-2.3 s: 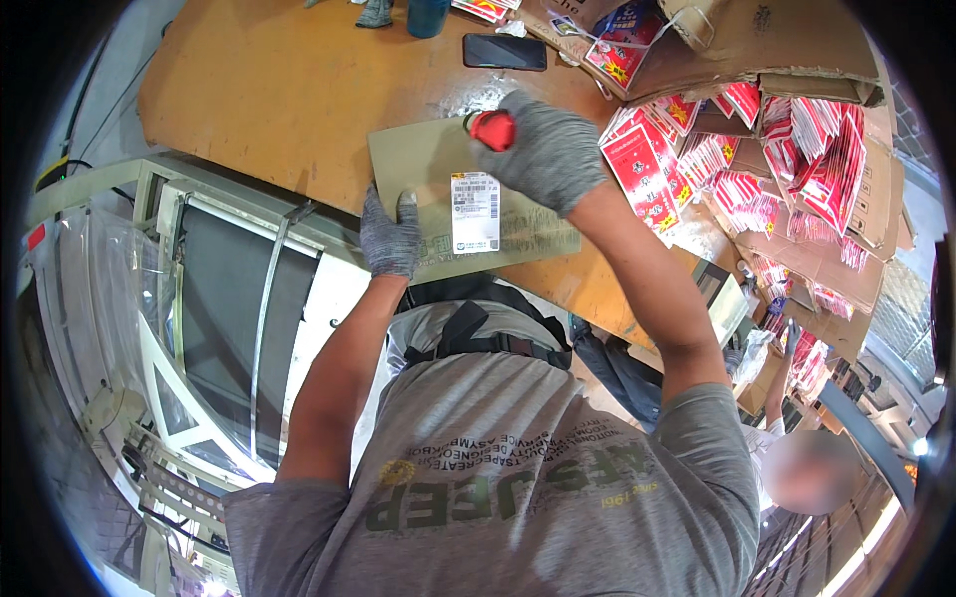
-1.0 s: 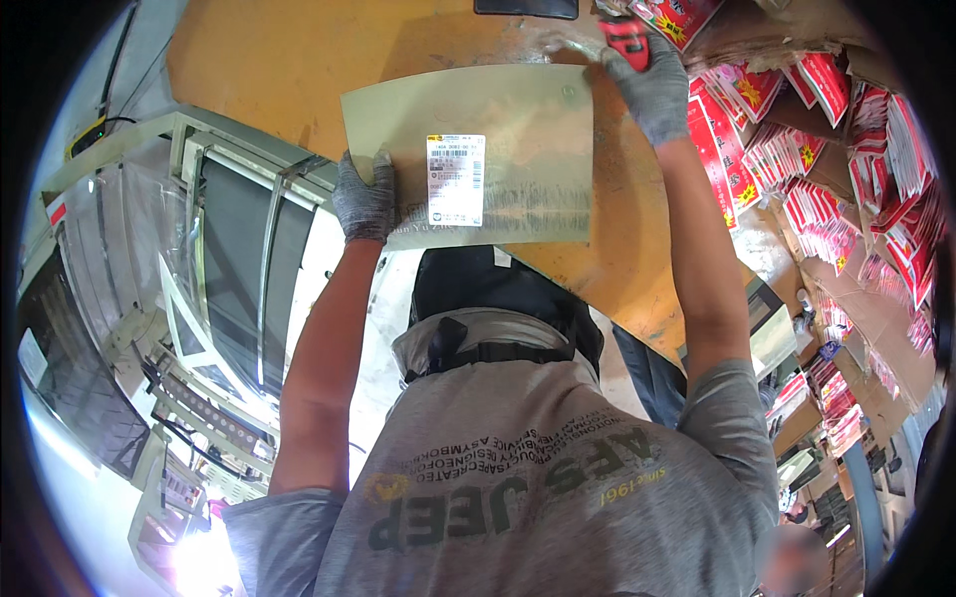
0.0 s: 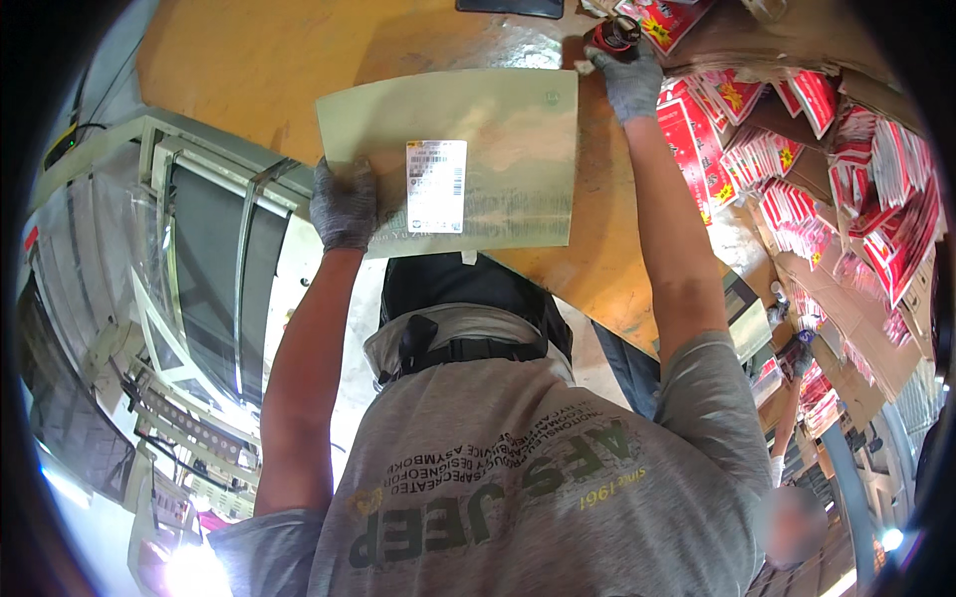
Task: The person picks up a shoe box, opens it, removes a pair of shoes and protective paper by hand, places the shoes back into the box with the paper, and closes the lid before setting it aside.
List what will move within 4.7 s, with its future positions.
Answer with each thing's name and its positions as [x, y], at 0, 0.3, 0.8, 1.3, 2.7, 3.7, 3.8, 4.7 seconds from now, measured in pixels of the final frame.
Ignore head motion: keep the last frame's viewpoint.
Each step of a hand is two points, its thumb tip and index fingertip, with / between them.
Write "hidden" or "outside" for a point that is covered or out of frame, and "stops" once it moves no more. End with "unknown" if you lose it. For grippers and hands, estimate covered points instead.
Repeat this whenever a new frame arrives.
olive green shoe box with label: [453, 164] [455, 163] [453, 162] [449, 163] [566, 285] [509, 585] outside hidden
left hand: [364, 160]/[334, 155] [367, 155]/[337, 151] [371, 154]/[340, 148] [365, 155]/[342, 144] [475, 181]/[500, 161] [512, 532]/[561, 514] [511, 488]/[551, 467] [464, 276]/[471, 243]
right hand: [587, 51]/[616, 29] [591, 56]/[614, 39] [568, 185]/[556, 163] [569, 191]/[558, 167] [563, 378]/[581, 366] [424, 595]/[443, 585] outside/[433, 588] [521, 409]/[531, 396]

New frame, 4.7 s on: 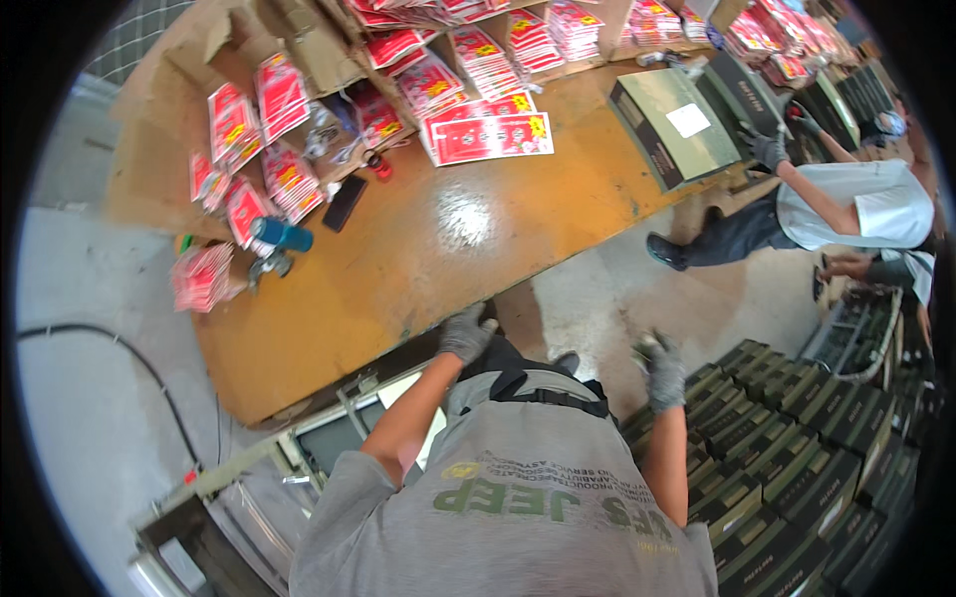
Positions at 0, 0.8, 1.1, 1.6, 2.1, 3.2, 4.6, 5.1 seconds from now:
olive green shoe box with label: [674, 127] [674, 127] [674, 127] [666, 131] [596, 170] [452, 234] [451, 231] [477, 227]
left hand: [496, 322]/[483, 307] [364, 211]/[341, 200] [360, 227]/[332, 218] [440, 329]/[415, 318] [421, 282]/[401, 277] [424, 277]/[422, 276] [384, 250]/[381, 257] [409, 204]/[402, 207]
right hand: [650, 343]/[652, 330] [634, 299]/[636, 299] [709, 188]/[701, 193] [713, 179]/[704, 180] [673, 237]/[654, 232] [546, 233]/[541, 248] [536, 200]/[545, 198] [560, 244]/[572, 245]

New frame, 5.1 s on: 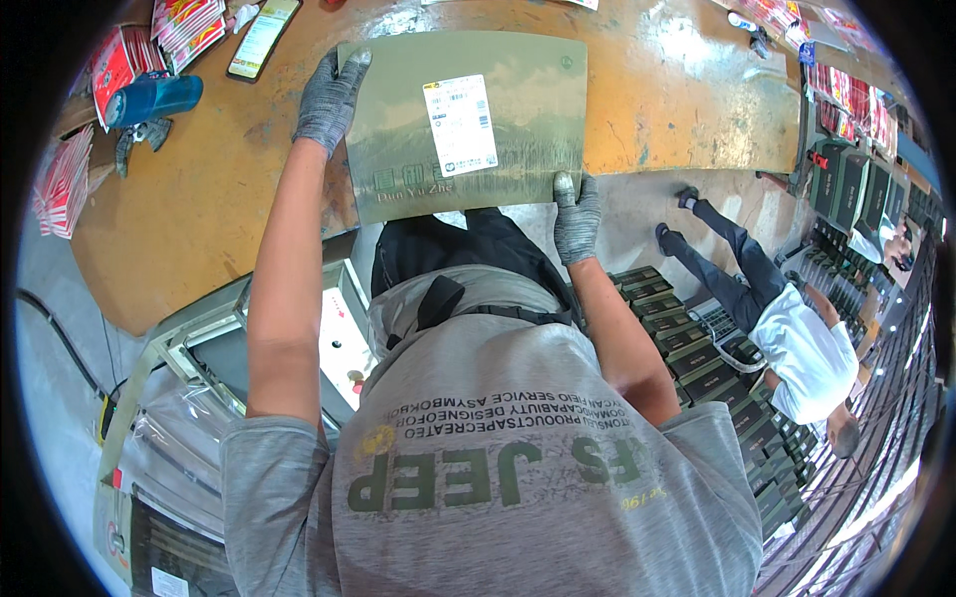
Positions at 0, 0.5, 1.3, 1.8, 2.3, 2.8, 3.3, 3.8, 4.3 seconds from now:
left hand: [365, 53]/[348, 49] [362, 54]/[352, 52] [357, 56]/[346, 55] [346, 78]/[331, 78] [343, 84]/[328, 85] [336, 94]/[328, 96] [336, 95]/[329, 96] [341, 99]/[332, 100] [346, 136]/[329, 134]
right hand: [559, 175]/[566, 171] [557, 175]/[563, 166] [558, 171]/[567, 157] [568, 150]/[576, 136] [546, 181]/[543, 176] [466, 220]/[482, 176] [468, 218]/[474, 187] [475, 220]/[478, 186] [480, 222]/[462, 186]

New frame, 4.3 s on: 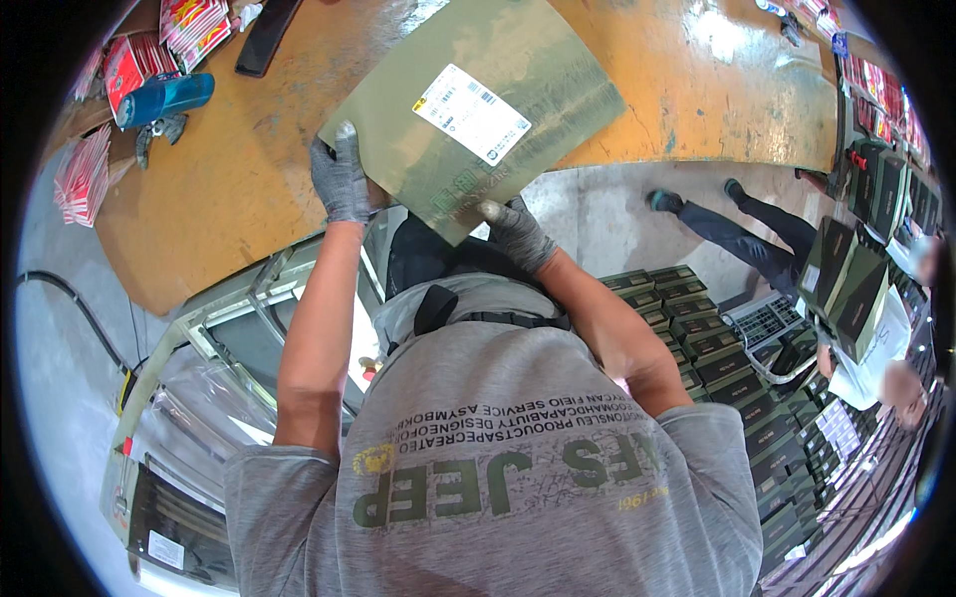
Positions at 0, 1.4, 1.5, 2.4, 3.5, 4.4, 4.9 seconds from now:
olive green shoe box with label: [475, 113] [425, 102] [416, 102] [374, 156] [402, 146] [392, 131] [382, 112]
black shoe: hidden [487, 138] [487, 138] [417, 139] [710, 136] [614, 82] [614, 82]
shoe wrapped in white protective paper: hidden [477, 198] [477, 198] [477, 198] [477, 198] [542, 137] [527, 119]
left hand: [350, 124]/[337, 122] [414, 207]/[394, 193] [396, 206]/[377, 198] [352, 208]/[359, 184] [396, 195]/[343, 174] [454, 144]/[395, 103] [424, 122]/[408, 94]
right hand: [488, 210]/[475, 173] [520, 273]/[488, 210] [506, 186]/[524, 112] [421, 81]/[435, 88] [740, 241]/[754, 205] [609, 216]/[633, 187] [540, 201]/[554, 164]

